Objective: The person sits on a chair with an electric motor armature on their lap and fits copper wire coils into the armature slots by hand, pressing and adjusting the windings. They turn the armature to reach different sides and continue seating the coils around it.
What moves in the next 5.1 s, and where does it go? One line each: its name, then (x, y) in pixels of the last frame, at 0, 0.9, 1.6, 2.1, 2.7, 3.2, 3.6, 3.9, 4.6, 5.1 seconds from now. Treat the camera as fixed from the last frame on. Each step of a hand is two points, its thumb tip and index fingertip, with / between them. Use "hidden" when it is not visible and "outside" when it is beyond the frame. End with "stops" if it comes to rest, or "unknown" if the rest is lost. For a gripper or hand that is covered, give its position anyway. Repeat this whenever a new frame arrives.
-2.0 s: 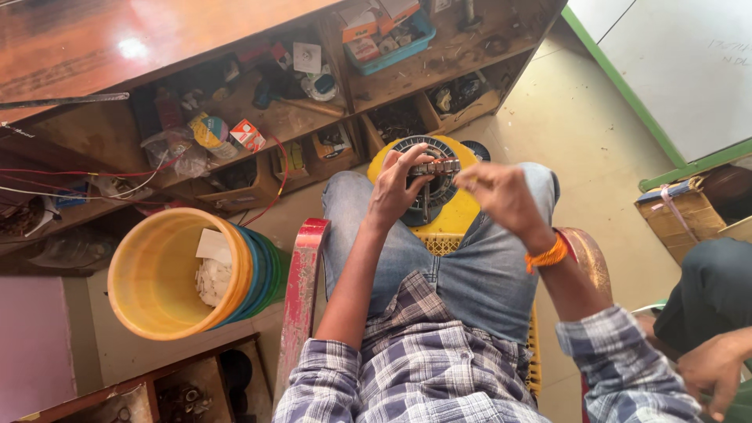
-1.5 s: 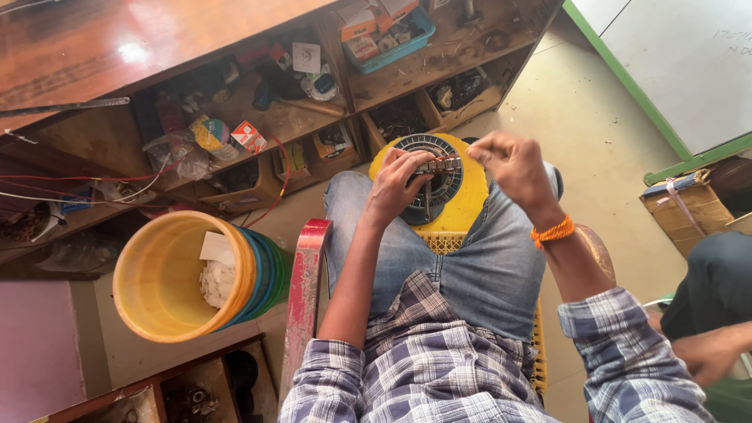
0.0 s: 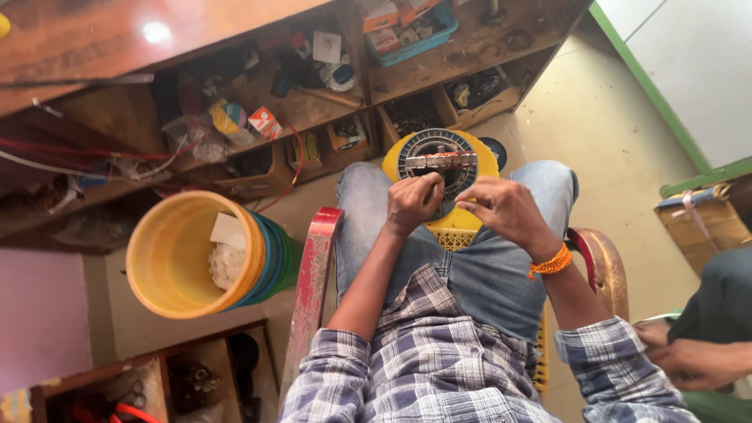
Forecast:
left hand: (439, 182)/(437, 180) (449, 176)/(439, 160) (443, 174)/(445, 156) (437, 187)/(437, 184) (438, 182)/(438, 187) (437, 178)/(437, 182) (439, 173)/(438, 177) (454, 179)/(442, 159) (450, 176)/(441, 142) (449, 175)/(447, 153)
right hand: (460, 203)/(461, 198) (480, 144)/(481, 142) (451, 190)/(450, 186) (449, 196)/(449, 192) (443, 150)/(446, 147) (447, 141)/(448, 140) (459, 140)/(462, 139) (478, 143)/(482, 142) (480, 181)/(480, 182) (457, 198)/(458, 194)

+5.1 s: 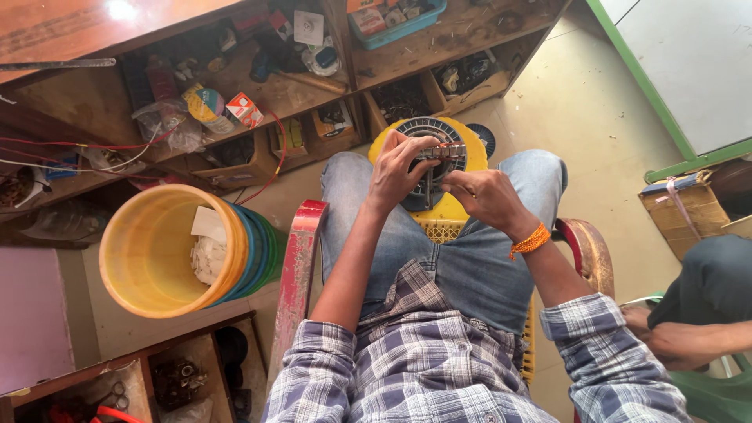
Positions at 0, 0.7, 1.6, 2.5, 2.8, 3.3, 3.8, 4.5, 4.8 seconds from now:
left hand: (437, 164)/(434, 140) (424, 166)/(429, 141) (417, 168)/(424, 130) (416, 174)/(436, 153) (420, 184)/(434, 175) (432, 173)/(426, 174) (437, 166)/(437, 171) (444, 163)/(442, 127) (442, 165)/(439, 128)
right hand: (445, 187)/(446, 183) (438, 195)/(431, 189) (434, 203)/(426, 195) (428, 207)/(425, 202) (428, 210)/(423, 206) (468, 175)/(467, 170) (444, 129)/(444, 125) (494, 138)/(494, 139) (467, 180)/(465, 179)

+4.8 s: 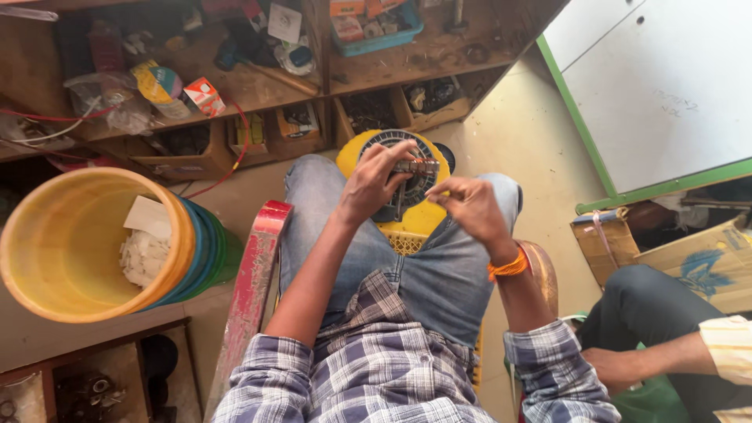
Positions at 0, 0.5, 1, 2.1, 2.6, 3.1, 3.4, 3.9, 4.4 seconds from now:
motor armature with copper windings: (411, 167) (401, 166) (395, 166) (408, 166) (405, 168) (396, 159) (391, 158) (393, 159) (386, 159)
left hand: (409, 177)/(411, 141) (398, 188)/(411, 172) (399, 189)/(391, 186) (408, 178)/(403, 145) (403, 177)/(402, 142) (386, 170)/(392, 150) (380, 170)/(391, 147) (376, 169)/(399, 136) (355, 149)/(333, 108)
right hand: (431, 194)/(429, 193) (403, 207)/(403, 202) (421, 195)/(422, 190) (443, 153)/(442, 150) (414, 200)/(412, 194) (386, 203)/(381, 194) stops

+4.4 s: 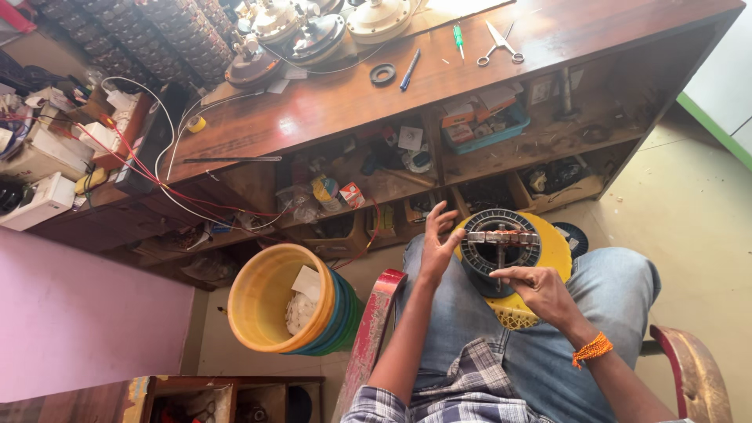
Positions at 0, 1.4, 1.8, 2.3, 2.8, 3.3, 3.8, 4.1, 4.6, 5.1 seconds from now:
motor armature with copper windings: (502, 239) (508, 260) (512, 253) (511, 243) (511, 259) (518, 255) (517, 258) (517, 260) (520, 263) (516, 259)
left hand: (469, 231)/(450, 198) (477, 261)/(469, 238) (504, 262)/(509, 237) (504, 250)/(504, 222) (503, 284)/(513, 271) (516, 279)/(512, 275) (518, 273)/(520, 276) (519, 276)/(503, 247) (518, 274)/(513, 240) (519, 287)/(525, 278)
right hand: (508, 280)/(495, 271) (511, 305)/(495, 297) (519, 302)/(504, 295) (531, 292)/(515, 285) (511, 304)/(497, 298) (541, 269)/(540, 264) (536, 235)/(536, 233) (572, 245)/(573, 245) (537, 302)/(538, 298) (527, 302)/(529, 298)

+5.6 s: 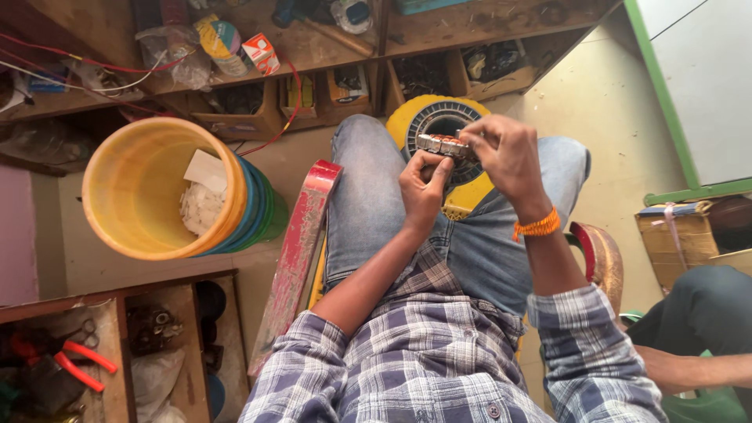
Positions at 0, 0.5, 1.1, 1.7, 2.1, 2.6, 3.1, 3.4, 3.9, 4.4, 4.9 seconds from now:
motor armature with copper windings: (448, 147) (454, 147) (462, 152) (455, 149) (456, 146) (456, 136) (462, 136) (459, 140) (443, 161) (409, 195) (386, 215)
left hand: (448, 161)/(445, 165) (449, 161)/(445, 158) (457, 165)/(458, 133) (444, 160)/(453, 123) (443, 154)/(461, 130) (430, 154)/(449, 115) (434, 145)/(452, 120) (433, 146)/(448, 120) (460, 213)/(491, 197) (419, 236)/(422, 225) (403, 245)/(408, 236)
right hand: (467, 136)/(467, 133) (488, 131)/(488, 127) (477, 180)/(476, 175) (467, 178)/(452, 171) (474, 180)/(453, 168) (460, 178)/(450, 162) (491, 192)/(478, 180) (485, 192)/(470, 181) (499, 223)/(489, 215) (481, 247)/(481, 241) (459, 297)/(459, 290)

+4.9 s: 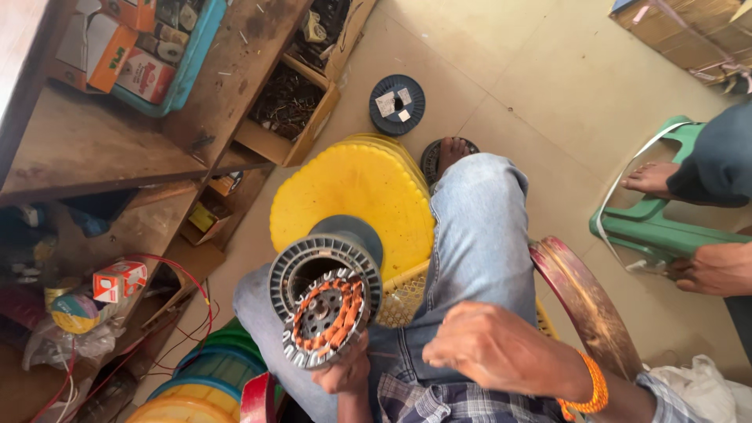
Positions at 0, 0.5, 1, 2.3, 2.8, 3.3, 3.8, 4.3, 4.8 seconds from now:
motor armature with copper windings: (325, 318) (325, 331) (325, 318) (355, 296) (344, 310) (339, 347) (322, 371) (339, 358) (364, 325)
dark blue wire spool with white labels: (397, 103) (397, 103) (397, 103) (397, 103) (397, 103) (397, 103) (401, 106) (420, 117) (409, 116)
left hand: (365, 324)/(360, 322) (364, 328)/(357, 325) (365, 325)/(358, 320) (386, 305)/(379, 299) (376, 309)/(375, 303) (328, 292)/(325, 284) (320, 305)/(316, 296) (347, 305)/(342, 296) (392, 327)/(388, 318)
right hand: (443, 361)/(438, 355) (463, 311)/(468, 303) (481, 385)/(489, 375) (464, 353)/(453, 335) (464, 322)/(448, 299) (439, 102)/(437, 95) (423, 115)/(426, 107) (443, 124)/(450, 125) (512, 101)/(511, 102)

